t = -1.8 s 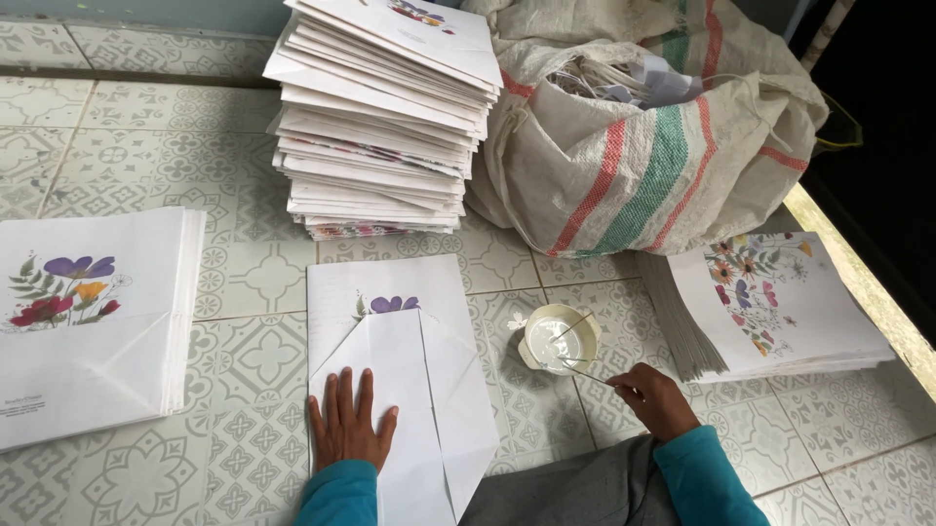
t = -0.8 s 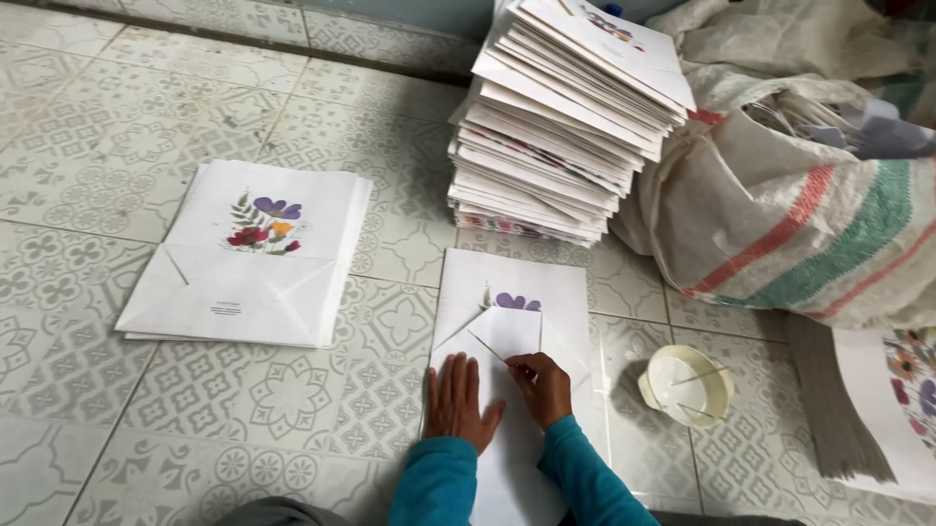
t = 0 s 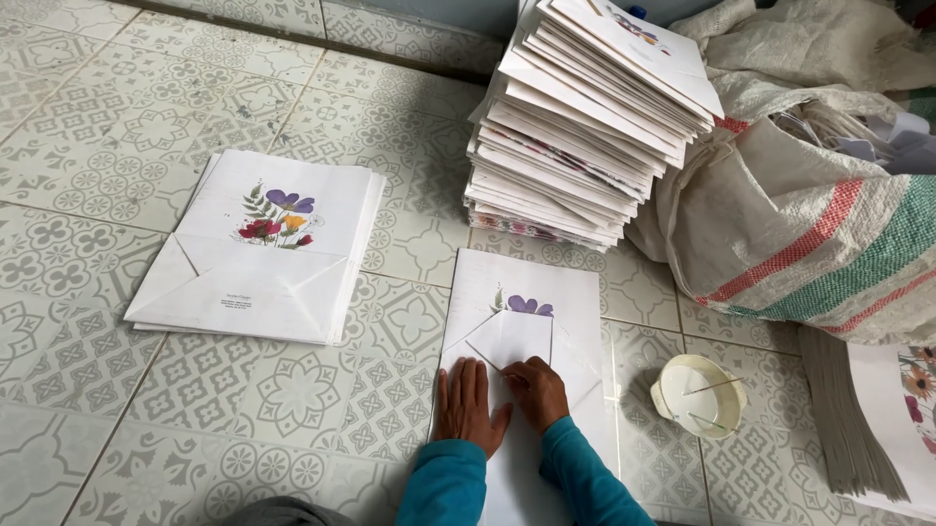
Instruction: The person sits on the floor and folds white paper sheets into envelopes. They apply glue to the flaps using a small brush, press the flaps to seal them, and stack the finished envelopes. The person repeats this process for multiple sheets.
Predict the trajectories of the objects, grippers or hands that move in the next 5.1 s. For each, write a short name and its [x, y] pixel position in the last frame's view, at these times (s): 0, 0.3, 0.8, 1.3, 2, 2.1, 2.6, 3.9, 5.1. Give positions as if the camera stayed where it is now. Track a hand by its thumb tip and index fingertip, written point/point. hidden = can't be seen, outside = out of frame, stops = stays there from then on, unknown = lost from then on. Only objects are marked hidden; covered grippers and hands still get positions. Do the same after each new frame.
thin glue applicator stick: [484, 357] [508, 340] [509, 338] [478, 361] [487, 356] [525, 350] [711, 415] [652, 462] [627, 463]
white floral paper bag: [526, 383] [526, 381] [525, 382] [525, 382] [522, 384] [520, 386] [526, 374] [518, 356] [516, 357]
left hand: [507, 405]/[478, 364] [508, 405]/[479, 364] [508, 405]/[478, 365] [507, 406]/[477, 368] [506, 405]/[478, 371] [503, 404]/[478, 373] [478, 429]/[479, 383] [487, 425]/[475, 375] [489, 427]/[475, 377]
right hand: [511, 379]/[505, 372] [530, 369]/[526, 360] [530, 369]/[524, 360] [511, 374]/[504, 367] [521, 371]/[512, 364] [548, 367]/[542, 357] [743, 432]/[735, 429] [689, 484]/[683, 475] [654, 487]/[644, 482]

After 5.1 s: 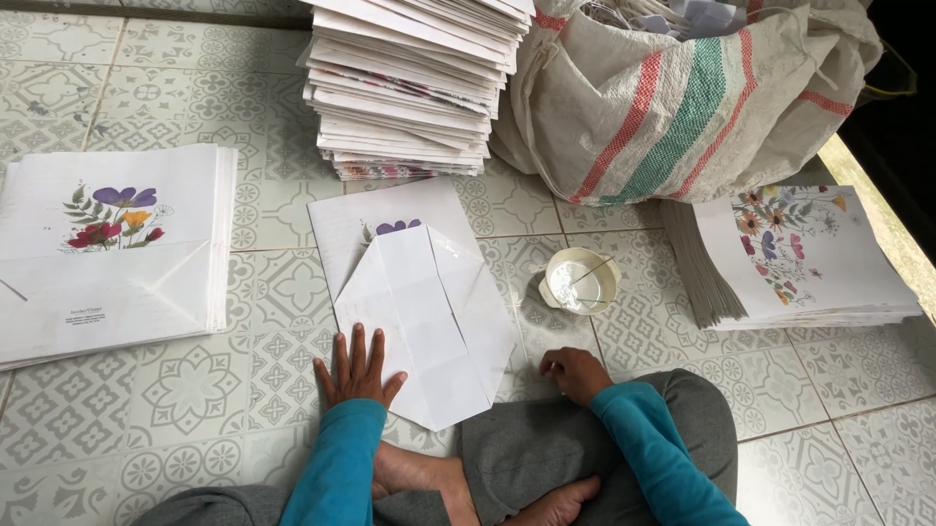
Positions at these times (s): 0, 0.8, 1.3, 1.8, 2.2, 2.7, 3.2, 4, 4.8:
thin glue applicator stick: [529, 364] [526, 355] [525, 364] [589, 300] [597, 305] [600, 315] [564, 360] [484, 429] [512, 409]
left hand: [402, 373]/[376, 331] [403, 373]/[377, 330] [403, 372]/[377, 330] [400, 372]/[376, 330] [399, 374]/[375, 331] [424, 419]/[390, 415] [437, 418]/[428, 396] stops
right hand: [554, 376]/[546, 375] [559, 369]/[551, 366] [554, 365]/[548, 365] [615, 313]/[608, 309] [626, 323]/[620, 317] [629, 334]/[623, 326] [586, 373]/[577, 360] [506, 455]/[498, 440] [535, 445]/[532, 432]

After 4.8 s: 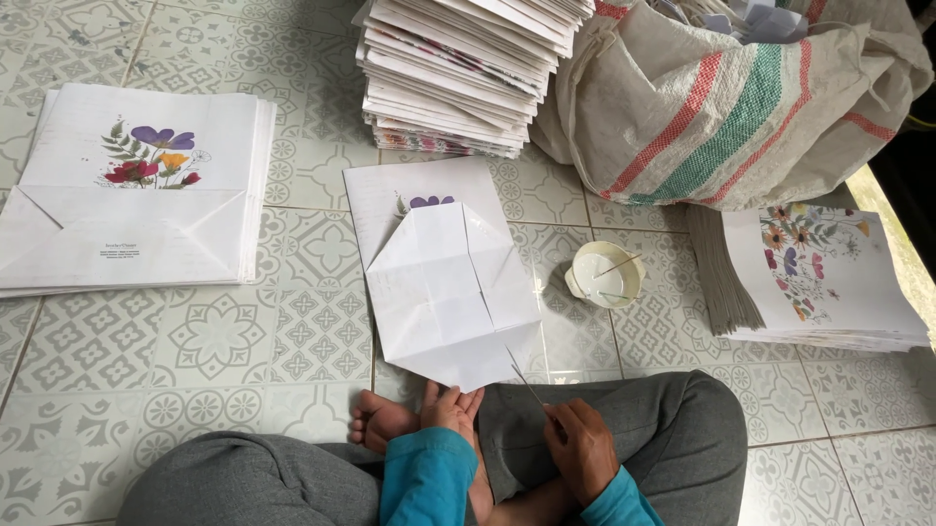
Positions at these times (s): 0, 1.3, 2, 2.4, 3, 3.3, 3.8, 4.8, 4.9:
thin glue applicator stick: [529, 387] [428, 363] [456, 376] [463, 380] [461, 385] [483, 394] [531, 359] [610, 300] [610, 300]
left hand: [458, 393]/[450, 365] [458, 396]/[420, 375] [460, 399]/[420, 377] [462, 400]/[423, 368] [462, 400]/[421, 371] [462, 401]/[424, 368] [437, 394]/[424, 374] [380, 292]/[368, 232] [378, 291]/[378, 239]
right hand: [549, 424]/[548, 411] [467, 370]/[458, 367] [495, 389]/[488, 382] [501, 395]/[495, 390] [503, 405]/[494, 400] [517, 413]/[509, 407] [597, 355]/[590, 344] [508, 407]/[493, 378] [495, 399]/[482, 368]

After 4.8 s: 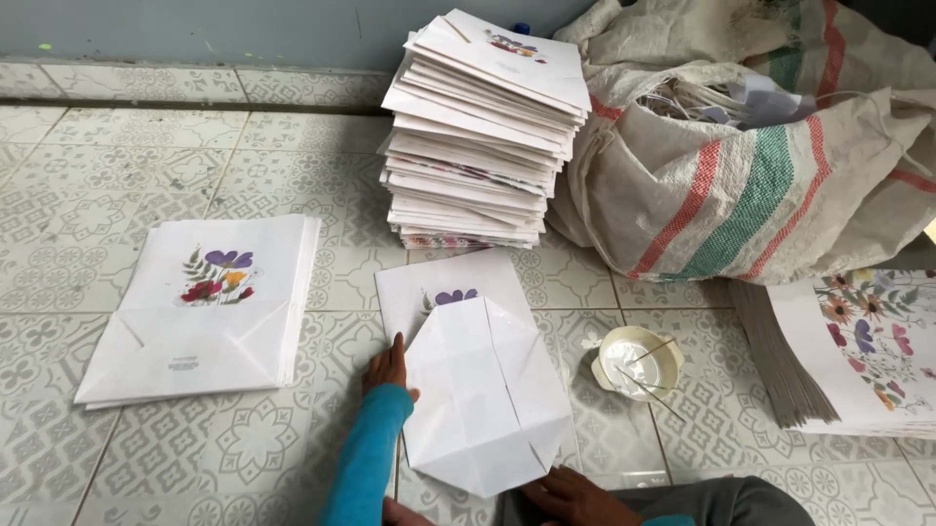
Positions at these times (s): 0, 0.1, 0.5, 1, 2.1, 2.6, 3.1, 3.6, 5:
white floral paper bag: [471, 368] [468, 366] [458, 336] [446, 324] [451, 345] [455, 361] [462, 288] [528, 22] [484, 72]
left hand: [412, 393]/[399, 336] [410, 393]/[407, 343] [429, 397]/[435, 385] [442, 400]/[435, 364] [417, 386]/[390, 362] [410, 417]/[391, 395] [365, 394]/[343, 357] [381, 185]/[364, 156] [437, 131]/[437, 111]
right hand: [538, 525]/[522, 489] [524, 515]/[510, 477] [470, 435]/[461, 394] [476, 373]/[478, 333] [523, 350]/[522, 319] [521, 396]/[552, 345] [541, 367]/[558, 299] [566, 87]/[593, 64] [461, 138]/[461, 114]

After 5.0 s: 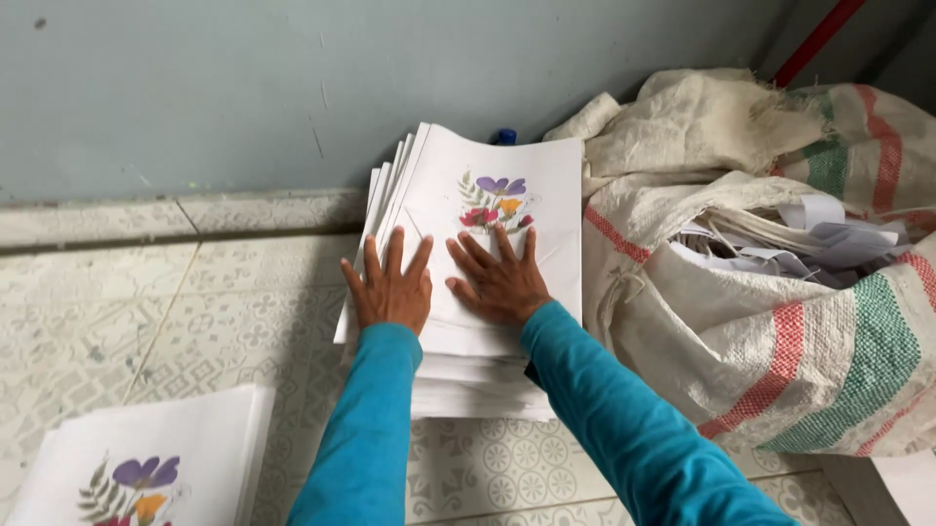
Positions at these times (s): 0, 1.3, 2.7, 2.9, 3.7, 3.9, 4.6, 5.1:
white floral paper bag: [475, 241] [472, 240] [498, 235] stops
white floral paper bag: [143, 482] [143, 482] outside outside outside outside outside outside
left hand: [422, 274]/[421, 244] [432, 293]/[416, 254] outside outside outside outside outside outside
right hand: [453, 283]/[451, 246] [424, 256]/[411, 224] outside outside outside outside outside outside

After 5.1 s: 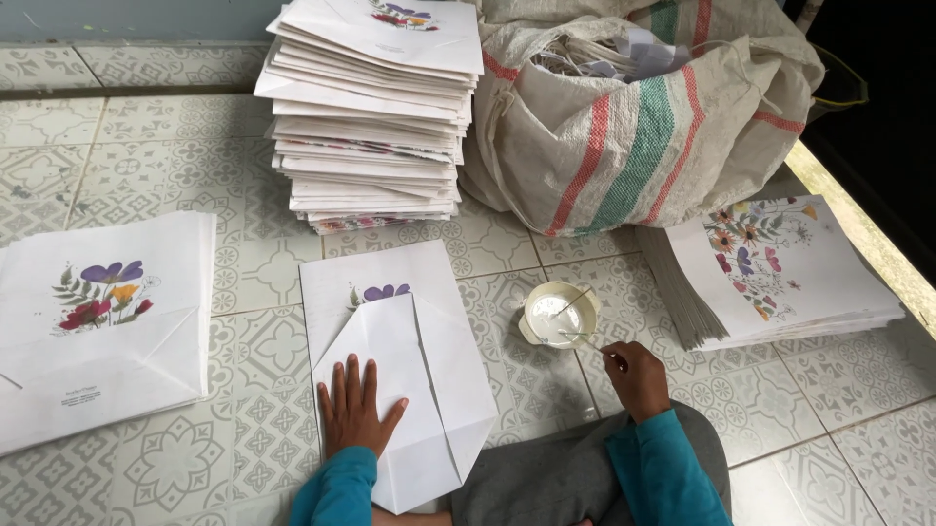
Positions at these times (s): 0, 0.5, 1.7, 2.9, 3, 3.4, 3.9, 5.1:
thin glue applicator stick: [586, 342] [596, 365] [442, 298] [445, 284] [460, 310] [441, 297] [352, 348] [514, 291]
left hand: [403, 401]/[367, 360] [403, 402]/[367, 361] [399, 402]/[366, 359] [397, 401]/[364, 359] [397, 401]/[364, 359] [395, 400]/[363, 359] [392, 398]/[353, 367] [388, 396]/[342, 367]
right hand: [606, 361]/[603, 351] [618, 380]/[615, 371] [469, 284]/[463, 285] [471, 289]/[465, 290] [483, 293]/[478, 295] [469, 285]/[463, 288] [404, 349]/[394, 345] [549, 318]/[544, 307]

